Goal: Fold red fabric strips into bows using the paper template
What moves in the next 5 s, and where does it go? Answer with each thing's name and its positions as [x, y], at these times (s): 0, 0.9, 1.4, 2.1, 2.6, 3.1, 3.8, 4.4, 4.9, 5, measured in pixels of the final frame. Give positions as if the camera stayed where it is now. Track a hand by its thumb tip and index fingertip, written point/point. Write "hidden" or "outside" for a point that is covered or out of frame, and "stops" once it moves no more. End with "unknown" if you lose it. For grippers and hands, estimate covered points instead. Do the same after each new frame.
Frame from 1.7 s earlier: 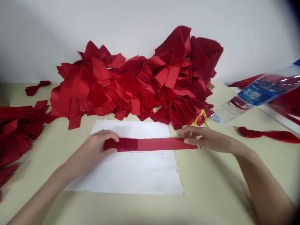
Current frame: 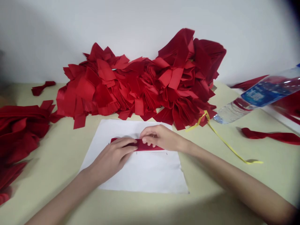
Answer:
red fabric strip: [140, 146] [138, 145] [139, 144] [140, 145] [138, 143] [133, 143] [131, 135] [134, 136] [136, 136] [136, 136]
left hand: [131, 150]/[139, 151] [130, 148]/[137, 145] [130, 150]/[138, 148] [131, 151]/[138, 147] [130, 151]/[139, 147] [106, 133]/[110, 132] [105, 137]/[110, 127] [106, 138]/[110, 127] [112, 130]/[118, 128] [125, 133]/[130, 135]
right hand: [144, 139]/[142, 141] [145, 149]/[141, 147] [149, 138]/[144, 138] [161, 147]/[158, 146] [148, 153]/[140, 152] [140, 147]/[139, 150] [138, 138]/[136, 143] [142, 132]/[137, 136] [158, 137]/[153, 137] [159, 137]/[154, 138]

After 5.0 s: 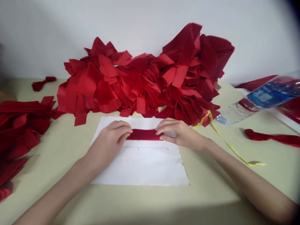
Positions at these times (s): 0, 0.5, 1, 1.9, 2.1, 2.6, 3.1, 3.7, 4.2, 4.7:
red fabric strip: [139, 134] [140, 135] [138, 135] [140, 136] [140, 136] [139, 138] [139, 137] [141, 130] [140, 141] [141, 139]
left hand: [127, 131]/[132, 134] [132, 132]/[138, 139] [133, 134]/[137, 141] [135, 135]/[133, 140] [135, 134]/[134, 139] [135, 131]/[137, 133] [136, 130]/[136, 133] [136, 127]/[138, 132] [134, 143]/[135, 150] [138, 138]/[138, 142]
right hand: [162, 137]/[156, 137] [163, 137]/[160, 139] [143, 138]/[140, 141] [144, 131]/[142, 133] [145, 131]/[143, 134] [144, 132]/[143, 133] [143, 132]/[143, 133] [148, 129]/[145, 130] [146, 143]/[147, 147] [143, 138]/[143, 139]

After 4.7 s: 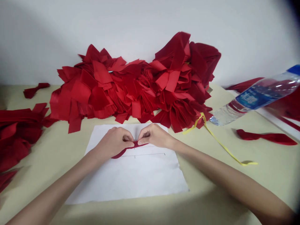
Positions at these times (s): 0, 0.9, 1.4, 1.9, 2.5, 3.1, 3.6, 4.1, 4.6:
red fabric strip: [136, 144] [135, 144] [137, 144] [136, 143] [135, 143] [136, 152] [136, 155] [136, 155] [136, 152]
left hand: [133, 143]/[133, 147] [133, 141]/[133, 144] [131, 143]/[131, 150] [131, 147]/[132, 152] [132, 142]/[130, 147] [131, 150]/[130, 156] [129, 159]/[131, 162] [133, 157]/[131, 163] [132, 150]/[130, 159]
right hand: [139, 143]/[139, 143] [138, 142]/[138, 141] [141, 141]/[140, 144] [142, 144]/[141, 146] [138, 142]/[140, 141] [141, 149]/[141, 150] [144, 156]/[146, 158] [140, 154]/[144, 156] [138, 153]/[139, 151]

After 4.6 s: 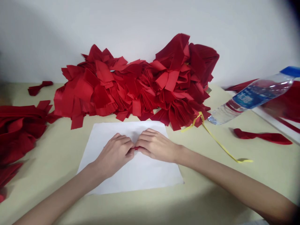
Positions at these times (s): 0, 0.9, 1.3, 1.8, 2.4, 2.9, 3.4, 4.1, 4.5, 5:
red fabric strip: [135, 148] [136, 145] [132, 143] [125, 146] [121, 146] stops
plastic water bottle with blue cap: [250, 97] [250, 97] [250, 97] [250, 97] [258, 95] [220, 114] [222, 115] [223, 112] [220, 111] [220, 111]
left hand: [132, 146]/[130, 154] [130, 145]/[130, 150] [127, 145]/[129, 150] [124, 146]/[122, 150] [122, 145]/[122, 149] [124, 141]/[123, 148] stops
right hand: [138, 149]/[138, 147] [138, 143]/[141, 144] [142, 147]/[138, 141] [219, 127]/[216, 123] [227, 108]/[233, 105] [193, 131]/[200, 124] [207, 136]/[208, 135] [201, 133]/[202, 129] [209, 135]/[207, 139] [231, 132]/[227, 133]

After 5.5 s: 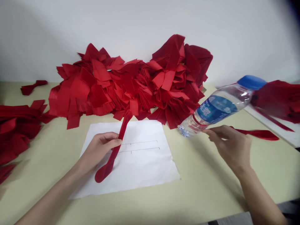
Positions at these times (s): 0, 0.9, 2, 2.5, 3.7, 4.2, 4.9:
red fabric strip: [119, 143] [122, 143] [123, 145] [123, 145] [144, 146] [137, 141] [138, 146]
plastic water bottle with blue cap: [217, 110] [219, 112] [216, 111] [215, 108] [221, 121] [215, 124] [212, 125]
left hand: [122, 140]/[122, 144] [125, 141]/[123, 145] [123, 145]/[124, 147] [124, 143]/[123, 148] [144, 144]/[144, 148] [138, 138]/[142, 140] [138, 145]/[143, 144]
right hand: [202, 131]/[207, 131] [201, 131]/[202, 117] [208, 128]/[224, 120] [220, 127]/[221, 127] [167, 133]/[167, 135] [148, 139]/[148, 143] [149, 143]/[155, 140]

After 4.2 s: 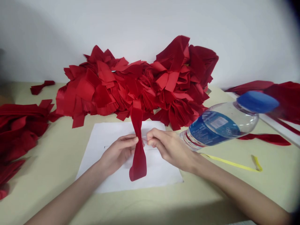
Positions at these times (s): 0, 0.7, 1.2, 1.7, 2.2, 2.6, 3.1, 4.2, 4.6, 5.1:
red fabric strip: [139, 141] [140, 147] [140, 147] [143, 150] [146, 151] [147, 153] [148, 154] [155, 184] [157, 198] [148, 158]
left hand: [140, 138]/[145, 140] [140, 146]/[146, 145] [140, 145]/[142, 147] [145, 146]/[147, 147] [148, 150]/[147, 151] [148, 153]/[147, 154] [149, 154]/[148, 154] [155, 189]/[157, 190] [161, 192]/[158, 195] [149, 154]/[151, 158]
right hand: [151, 140]/[150, 144] [152, 144]/[157, 141] [150, 144]/[148, 143] [149, 151]/[146, 154] [149, 150]/[153, 156] [152, 151]/[154, 157] [153, 152]/[156, 158] [161, 174]/[157, 174] [156, 178]/[155, 182] [160, 154]/[157, 163]

